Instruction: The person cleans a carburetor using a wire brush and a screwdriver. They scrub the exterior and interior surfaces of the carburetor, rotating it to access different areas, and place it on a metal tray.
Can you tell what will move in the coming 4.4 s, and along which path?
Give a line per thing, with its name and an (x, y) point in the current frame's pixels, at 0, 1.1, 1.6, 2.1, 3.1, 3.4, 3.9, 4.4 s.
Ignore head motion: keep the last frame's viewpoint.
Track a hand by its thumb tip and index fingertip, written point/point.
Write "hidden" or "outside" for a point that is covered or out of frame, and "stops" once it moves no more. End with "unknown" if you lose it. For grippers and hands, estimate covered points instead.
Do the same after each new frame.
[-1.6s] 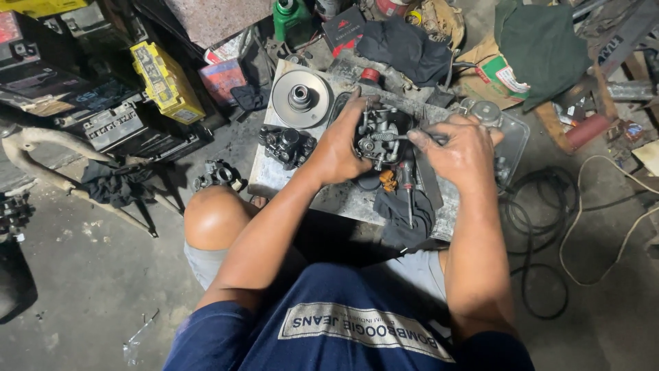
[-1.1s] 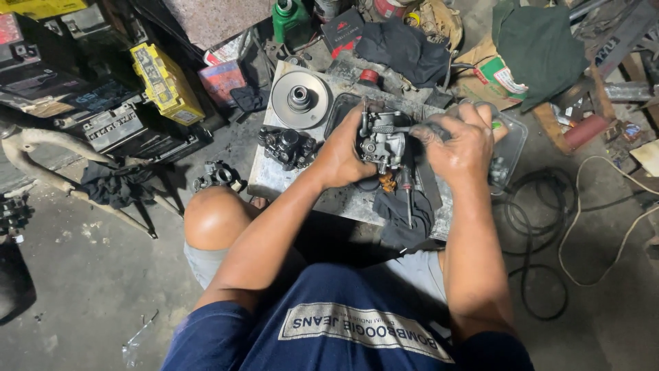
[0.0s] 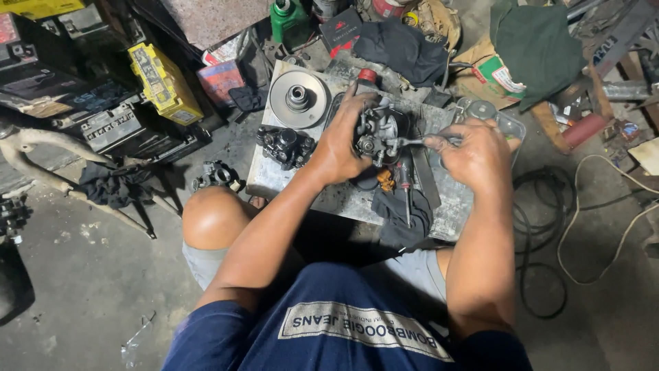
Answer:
silver metal carburetor body: (380, 134) (367, 118) (365, 116) (367, 117) (371, 121) (366, 116) (371, 121) (366, 116)
wire brush with black and green handle: (445, 141) (421, 128) (393, 126) (442, 107) (429, 117) (433, 123) (431, 120) (449, 120)
left hand: (369, 155)/(375, 95) (360, 145)/(358, 85) (364, 146)/(348, 75) (365, 148)/(349, 75) (366, 150)/(355, 77) (363, 145)/(352, 80) (364, 152)/(358, 82) (359, 144)/(347, 74)
right hand: (428, 139)/(437, 140) (410, 128)/(419, 122) (385, 143)/(390, 135) (436, 102)/(446, 107) (415, 111)/(429, 115) (417, 119)/(432, 123) (419, 112)/(432, 119) (438, 112)/(448, 121)

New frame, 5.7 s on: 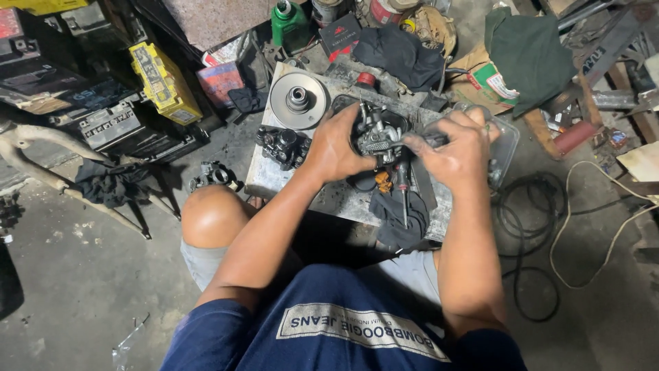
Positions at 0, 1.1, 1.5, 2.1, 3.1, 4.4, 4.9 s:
silver metal carburetor body: (378, 135) (377, 138) (378, 138) (377, 136) (357, 123) (359, 111) (364, 115)
wire brush with black and green handle: (426, 141) (451, 134) (432, 142) (431, 138) (439, 132) (397, 130) (452, 114)
left hand: (372, 161)/(362, 104) (368, 167)/(367, 107) (369, 166)/(366, 106) (377, 165)/(365, 106) (368, 144)/(334, 99) (368, 136)/(338, 90) (370, 142)/(348, 79)
right hand: (397, 139)/(423, 138) (426, 131)/(452, 132) (407, 141)/(433, 137) (405, 134)/(433, 136) (409, 131)/(439, 128) (390, 139)/(390, 127) (448, 105)/(453, 115)

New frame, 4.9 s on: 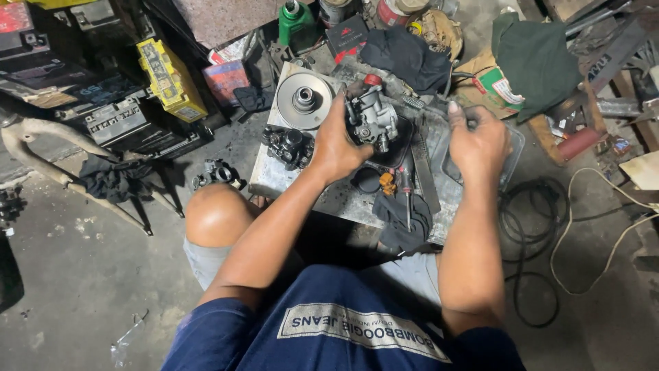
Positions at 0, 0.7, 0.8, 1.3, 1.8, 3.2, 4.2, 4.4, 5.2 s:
silver metal carburetor body: (372, 117) (383, 133) (384, 131) (389, 144) (386, 142) (379, 135) (375, 126) (376, 125) (394, 114)
wire brush with black and green handle: (458, 118) (442, 129) (451, 122) (460, 124) (454, 121) (450, 117) (431, 114) (436, 112) (438, 120)
left hand: (376, 144)/(356, 81) (374, 162)/(380, 105) (373, 161)/(381, 104) (375, 172)/(390, 115) (382, 168)/(383, 107) (371, 164)/(374, 101) (367, 154)/(364, 95) (367, 152)/(364, 91) (386, 143)/(369, 66)
right hand: (455, 109)/(459, 119) (433, 120)/(445, 126) (449, 113)/(460, 119) (455, 107)/(461, 125) (451, 106)/(450, 125) (450, 95)/(447, 115) (432, 98)/(435, 121) (441, 102)/(438, 126) (405, 117)/(416, 121)

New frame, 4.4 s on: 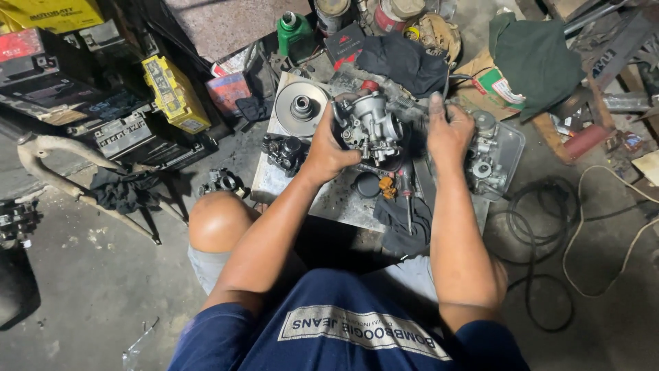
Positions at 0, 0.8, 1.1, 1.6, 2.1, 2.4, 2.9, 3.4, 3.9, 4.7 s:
silver metal carburetor body: (371, 127) (388, 115) (402, 110) (392, 112) (376, 121) (369, 119) (371, 123) (369, 131) (368, 141) (363, 136)
wire brush with black and green handle: (431, 111) (432, 119) (423, 131) (414, 137) (461, 118) (424, 135) (418, 142) (447, 130) (425, 136) (425, 144)
left hand: (364, 153)/(357, 94) (382, 144)/(361, 70) (390, 167)/(383, 74) (382, 161)/(383, 78) (366, 150)/(364, 82) (356, 149)/(353, 82) (360, 154)/(354, 87) (354, 163)/(360, 94) (347, 171)/(362, 103) (346, 159)/(368, 93)
right hand: (437, 101)/(435, 125) (399, 117)/(411, 122) (397, 117)/(418, 113) (379, 126)/(411, 121) (464, 111)/(466, 121) (412, 137)/(423, 130) (402, 148)/(409, 137) (420, 130)/(446, 124) (400, 136)/(419, 128) (406, 137)/(416, 146)

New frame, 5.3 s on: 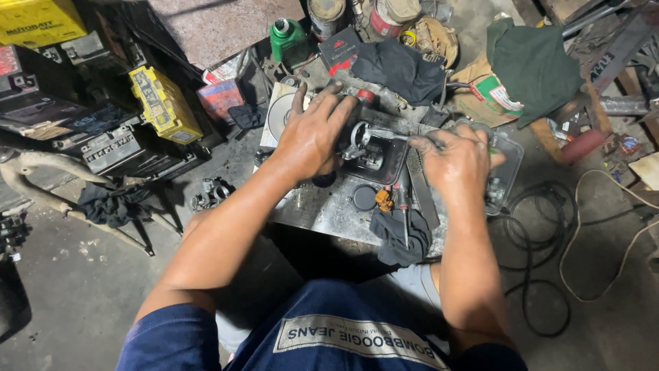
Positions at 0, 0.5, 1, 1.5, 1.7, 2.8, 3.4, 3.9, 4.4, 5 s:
silver metal carburetor body: (351, 137) (352, 138) (350, 122) (342, 114) (341, 112) (345, 111) (352, 113) (346, 109) (350, 108) (339, 104)
wire brush with black and green handle: (427, 142) (417, 146) (430, 145) (414, 143) (418, 144) (396, 157) (405, 154) (398, 156) (407, 151) (416, 150)
left hand: (336, 164)/(352, 97) (339, 160)/(361, 100) (333, 153)/(350, 88) (342, 136)/(354, 83) (343, 134)/(350, 80) (354, 117)/(358, 87) (356, 120)/(367, 93) (346, 110)/(360, 87) (351, 113)/(364, 89) (340, 104)/(352, 80)
right hand: (411, 140)/(426, 141) (388, 140)/(405, 141) (421, 135)/(434, 141) (395, 136)/(410, 145) (406, 134)/(415, 144) (387, 155)/(384, 150) (401, 150)/(396, 150) (390, 159)/(384, 159) (405, 150)/(399, 148) (416, 157)/(418, 150)

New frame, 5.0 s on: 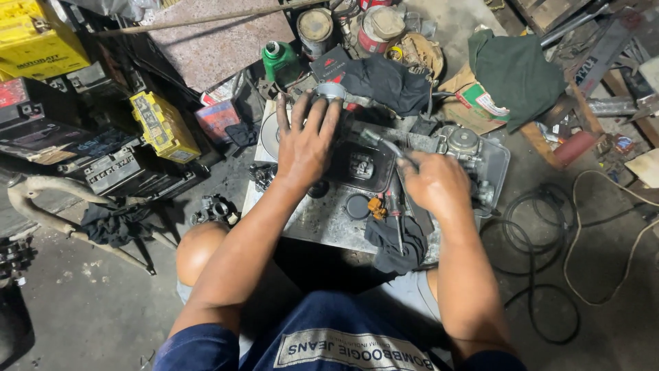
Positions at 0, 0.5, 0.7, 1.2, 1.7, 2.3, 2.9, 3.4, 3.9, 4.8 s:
silver metal carburetor body: (328, 120) (340, 125) (331, 122) (333, 123) (337, 124) (341, 124) (343, 129) (340, 139) (351, 155) (353, 159)
wire brush with black and green handle: (406, 160) (389, 165) (395, 166) (402, 153) (406, 156) (417, 153) (375, 160) (444, 145) (415, 158) (433, 150)
left hand: (330, 120)/(339, 97) (342, 128)/(355, 107) (342, 126)/(344, 100) (343, 137)/(344, 100) (337, 147)/(345, 103) (333, 156)/(331, 94) (348, 160)/(328, 100) (341, 168)/(332, 112) (347, 184)/(344, 120) (345, 188)/(342, 124)
right hand: (406, 166)/(409, 159) (379, 166)/(380, 162) (391, 168)/(391, 163) (402, 160)/(399, 151) (404, 161)/(402, 152) (420, 163)/(422, 153) (367, 177)/(368, 176) (437, 154)/(434, 144) (391, 163)/(401, 151) (417, 152)/(430, 145)

